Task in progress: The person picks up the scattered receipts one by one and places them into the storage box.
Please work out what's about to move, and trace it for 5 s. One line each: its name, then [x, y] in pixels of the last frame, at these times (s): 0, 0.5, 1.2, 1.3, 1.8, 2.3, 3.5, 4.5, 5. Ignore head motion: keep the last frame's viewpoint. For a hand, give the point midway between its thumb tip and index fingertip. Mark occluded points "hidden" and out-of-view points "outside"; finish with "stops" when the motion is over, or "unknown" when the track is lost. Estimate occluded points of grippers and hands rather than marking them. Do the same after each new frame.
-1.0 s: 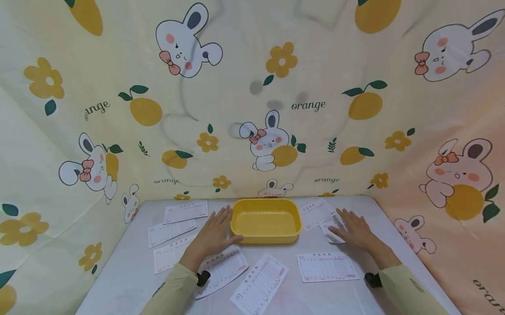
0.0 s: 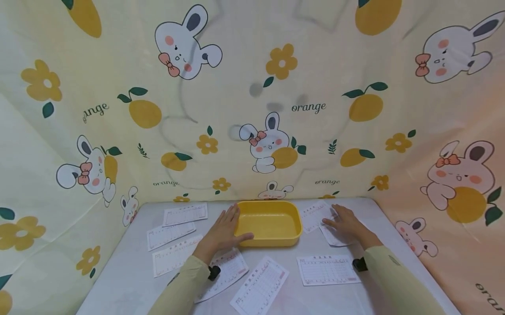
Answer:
white paper receipt: [316, 215] [316, 215] [316, 215] [316, 215] [316, 215] [316, 213] [321, 205] [299, 201] [284, 209]
right hand: [332, 213] [332, 212] [332, 215] [332, 215] [331, 213] [336, 203] [349, 206] [327, 205] [311, 210]

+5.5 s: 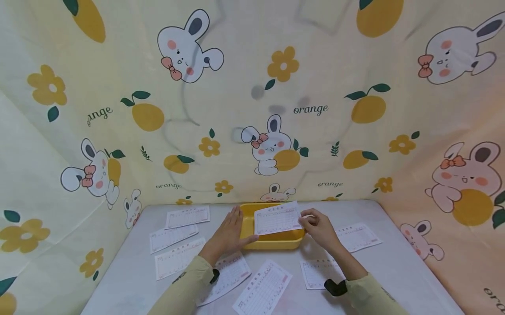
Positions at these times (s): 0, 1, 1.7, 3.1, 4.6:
white paper receipt: [278, 219] [270, 223] [271, 227] [265, 232] [265, 232]
right hand: [304, 217] [294, 221] [297, 220] [335, 225] [369, 231]

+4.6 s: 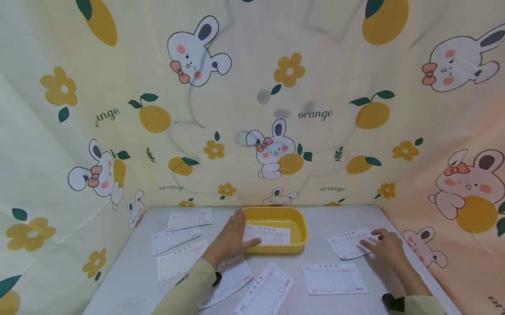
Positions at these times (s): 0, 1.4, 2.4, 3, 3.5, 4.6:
white paper receipt: [352, 244] [353, 244] [348, 244] [342, 245] [337, 242] [336, 217]
right hand: [372, 237] [374, 246] [376, 245] [372, 245] [366, 241] [365, 227]

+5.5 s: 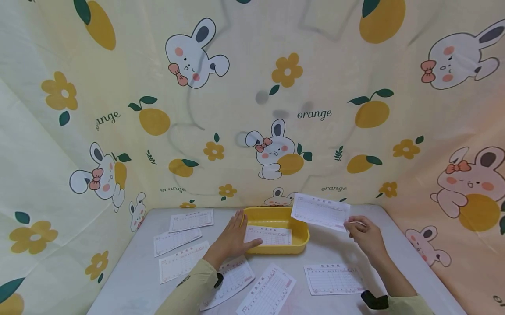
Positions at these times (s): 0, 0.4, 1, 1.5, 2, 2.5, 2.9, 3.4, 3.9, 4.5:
white paper receipt: [320, 213] [310, 215] [295, 221] [286, 224] [282, 227] [280, 228] [280, 228] [281, 231] [276, 234] [276, 234]
right hand: [350, 221] [338, 222] [323, 226] [313, 226] [307, 228] [306, 230] [307, 230] [308, 229] [317, 230] [334, 239]

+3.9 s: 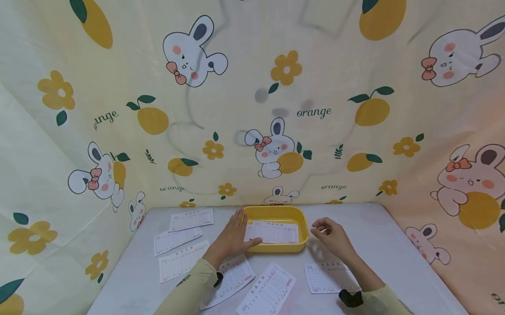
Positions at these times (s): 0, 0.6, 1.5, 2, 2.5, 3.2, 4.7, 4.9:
right hand: [317, 228] [334, 238] [348, 253] [352, 258] [352, 262] [353, 266] [356, 264] [354, 260]

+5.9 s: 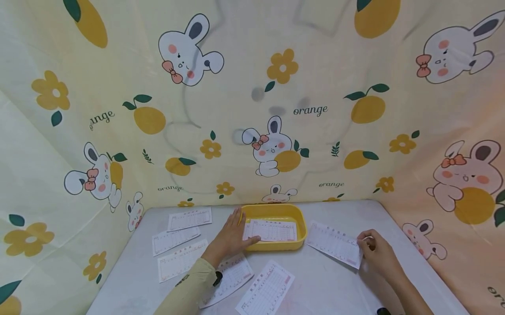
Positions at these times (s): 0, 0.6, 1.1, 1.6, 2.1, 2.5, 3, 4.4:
white paper receipt: [334, 244] [338, 230] [334, 224] [320, 225] [310, 225] [304, 224] [298, 224] [283, 220]
right hand: [364, 239] [369, 230] [365, 225] [351, 224] [341, 223] [334, 221] [327, 219] [310, 214]

